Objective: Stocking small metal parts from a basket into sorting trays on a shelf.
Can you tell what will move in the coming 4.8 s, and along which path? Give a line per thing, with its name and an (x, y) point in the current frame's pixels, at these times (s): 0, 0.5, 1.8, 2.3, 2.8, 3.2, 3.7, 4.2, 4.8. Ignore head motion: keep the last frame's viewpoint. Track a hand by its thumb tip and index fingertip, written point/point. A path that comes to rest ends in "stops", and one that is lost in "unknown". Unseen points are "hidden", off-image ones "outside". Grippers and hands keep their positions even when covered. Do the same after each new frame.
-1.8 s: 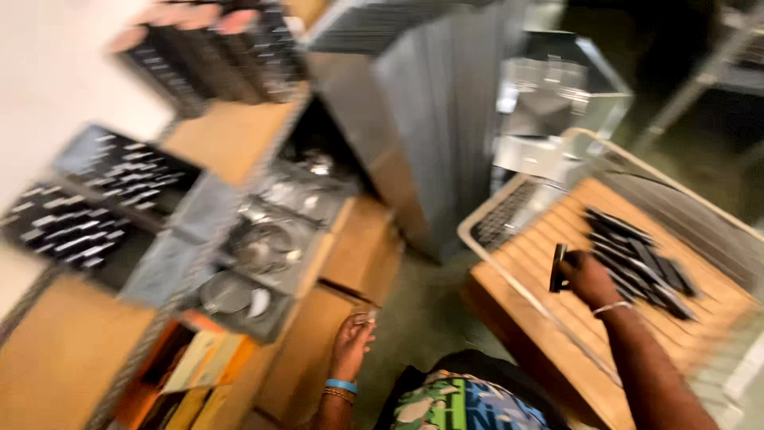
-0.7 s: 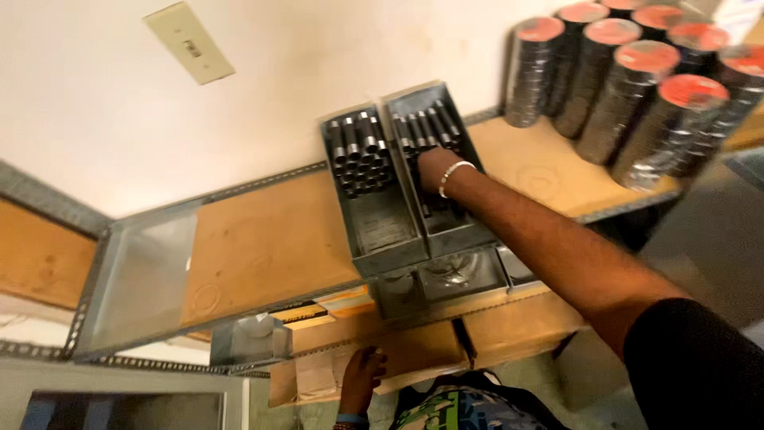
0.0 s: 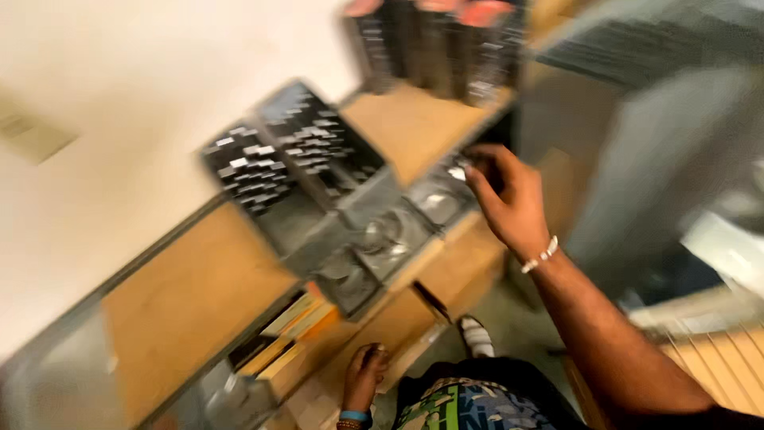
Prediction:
black threaded pipe nipple: hidden hidden (751, 403) (560, 256) (344, 159) hidden hidden hidden hidden
left hand: (381, 349)/(384, 348) (467, 360)/(468, 359) (478, 375)/(478, 372) (364, 332)/(364, 332) (328, 351)/(333, 347) (322, 350)/(326, 349) (362, 333)/(368, 334) (465, 341)/(465, 342) (546, 396)/(542, 392)
right hand: (470, 173)/(467, 160) (759, 424)/outside (743, 411)/(747, 406) (554, 265)/(562, 251) (355, 167)/(363, 160) (334, 162)/(337, 164) (468, 150)/(466, 133) outside outside

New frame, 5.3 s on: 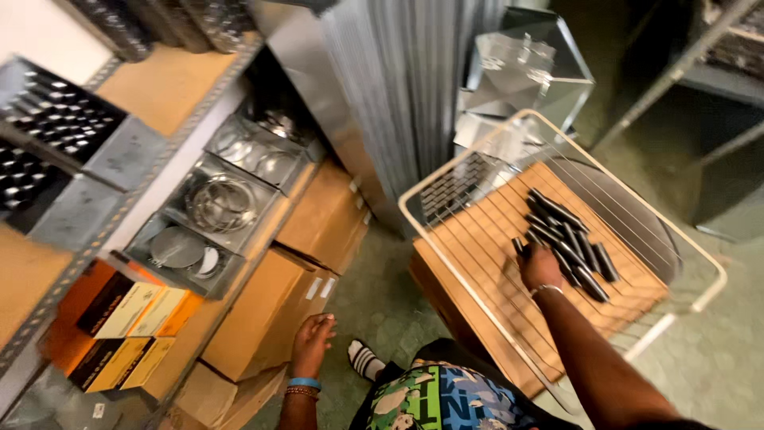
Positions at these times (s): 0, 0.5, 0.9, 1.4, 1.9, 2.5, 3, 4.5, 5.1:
black threaded pipe nipple: (521, 251) (379, 182) (173, 127) hidden hidden hidden hidden hidden hidden
black threaded pipe nipple: hidden hidden hidden hidden hidden (513, 231) (537, 239) (172, 125) hidden
left hand: (329, 317)/(332, 317) (246, 307)/(252, 307) (204, 317)/(216, 317) (164, 309)/(181, 311) (176, 306)/(189, 308) (292, 280)/(297, 281) (357, 271)/(359, 273) (227, 307)/(232, 307) (167, 312)/(181, 316)
right hand: (512, 251)/(526, 249) (372, 185)/(377, 183) (169, 131)/(175, 125) (91, 156)/(99, 139) (82, 121)/(101, 115) (409, 178)/(414, 160) (536, 253)/(539, 245) (234, 136)/(238, 120) (103, 133)/(112, 130)

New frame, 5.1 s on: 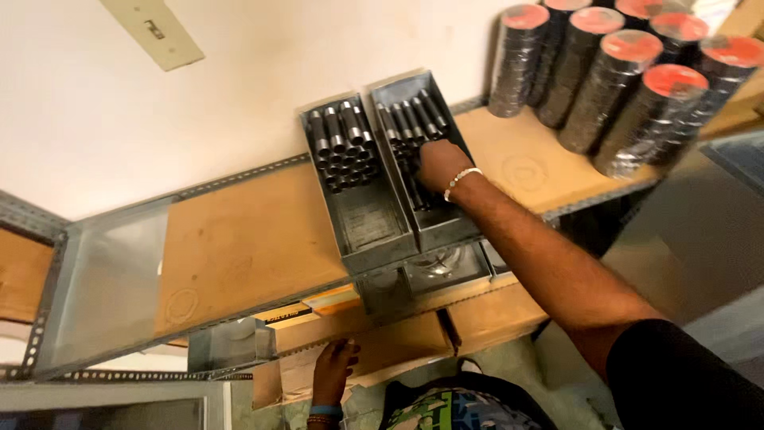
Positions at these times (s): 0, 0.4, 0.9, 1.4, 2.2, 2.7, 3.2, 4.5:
thick black threaded pipe nipple: hidden hidden hidden outside outside outside (525, 286) (348, 201)
left hand: (351, 339)/(352, 340) (354, 337)/(359, 341) (433, 374)/(433, 376) outside outside (443, 407)/(444, 404) (366, 365)/(368, 362) (349, 385)/(351, 383)
right hand: (427, 170)/(432, 168) (443, 162)/(453, 164) outside/(752, 415) outside outside outside (516, 288)/(540, 299) (369, 166)/(368, 165)

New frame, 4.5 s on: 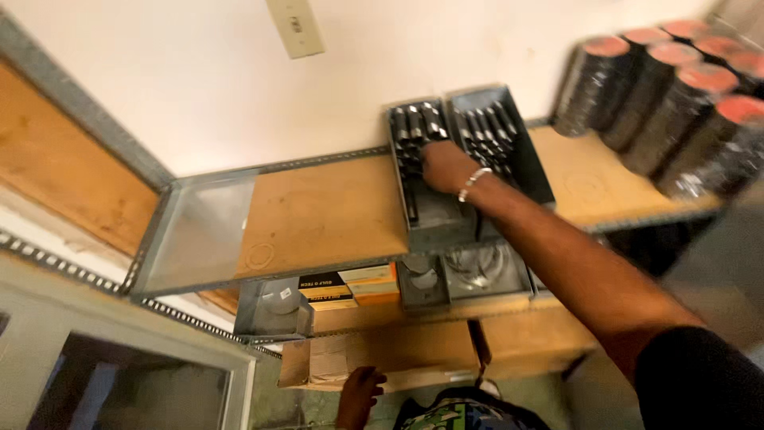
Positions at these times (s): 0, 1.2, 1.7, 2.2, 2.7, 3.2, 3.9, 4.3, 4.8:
black threaded pipe nipple: hidden outside outside outside (578, 242) hidden hidden hidden hidden
left hand: (378, 369)/(379, 369) outside outside (449, 396)/(451, 396) (415, 347)/(417, 353) (413, 322)/(416, 327) (407, 325)/(410, 332) (454, 364)/(452, 367) (501, 422)/(496, 422)
right hand: (430, 166)/(428, 166) outside outside outside (576, 246)/(581, 228) (483, 166)/(489, 165) (610, 212)/(616, 198) outside outside

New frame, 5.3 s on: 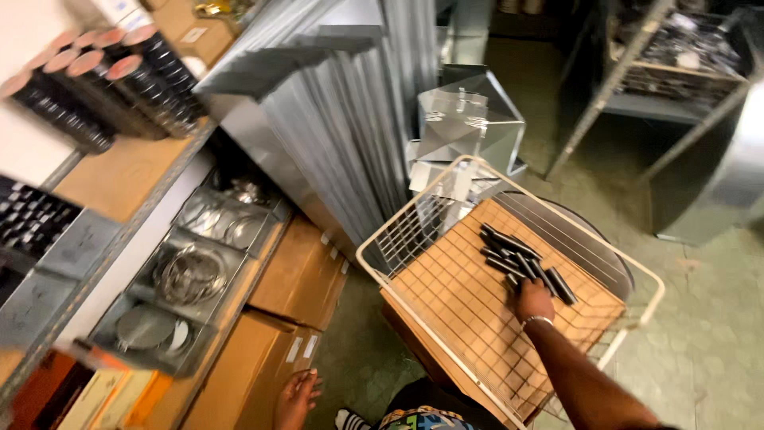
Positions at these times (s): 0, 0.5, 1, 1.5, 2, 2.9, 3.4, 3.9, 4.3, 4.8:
thick black threaded pipe nipple: (514, 284) (401, 259) (158, 271) outside hidden hidden hidden hidden hidden hidden
left hand: (313, 370)/(318, 372) (259, 365)/(254, 363) (121, 412)/(134, 407) (94, 428)/(105, 422) outside (251, 343)/(256, 340) (310, 329)/(312, 327) (312, 363)/(311, 359) (305, 351)/(305, 348) (275, 354)/(276, 350)
right hand: (520, 291)/(522, 288) (401, 262)/(404, 250) (177, 272)/(187, 255) (10, 285)/(22, 273) (26, 290)/(34, 291) (421, 265)/(430, 245) (523, 269)/(538, 255) (526, 264)/(531, 244) (535, 265)/(533, 256) (486, 244)/(496, 238)

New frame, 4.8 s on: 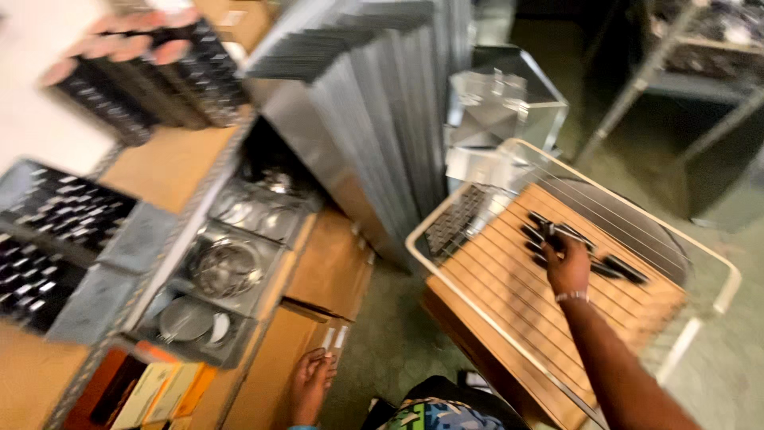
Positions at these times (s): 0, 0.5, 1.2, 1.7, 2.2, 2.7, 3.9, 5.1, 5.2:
black threaded pipe nipple: (550, 238) (321, 245) (95, 210) hidden hidden hidden hidden hidden hidden
black threaded pipe nipple: hidden hidden hidden hidden hidden (547, 257) (407, 209) hidden hidden
left hand: (327, 356)/(326, 352) (237, 402)/(240, 397) (189, 400)/(198, 398) (196, 396)/(200, 396) (236, 361)/(241, 357) (313, 338)/(315, 335) (276, 367)/(276, 362) (174, 395)/(182, 395) (177, 396)/(184, 396)
right hand: (539, 243)/(548, 236) (318, 255)/(322, 240) (106, 219)/(111, 206) (62, 211)/(64, 206) (312, 180)/(312, 169) (514, 254)/(524, 244) (418, 214)/(407, 210) (100, 207)/(103, 208) (105, 210)/(109, 211)

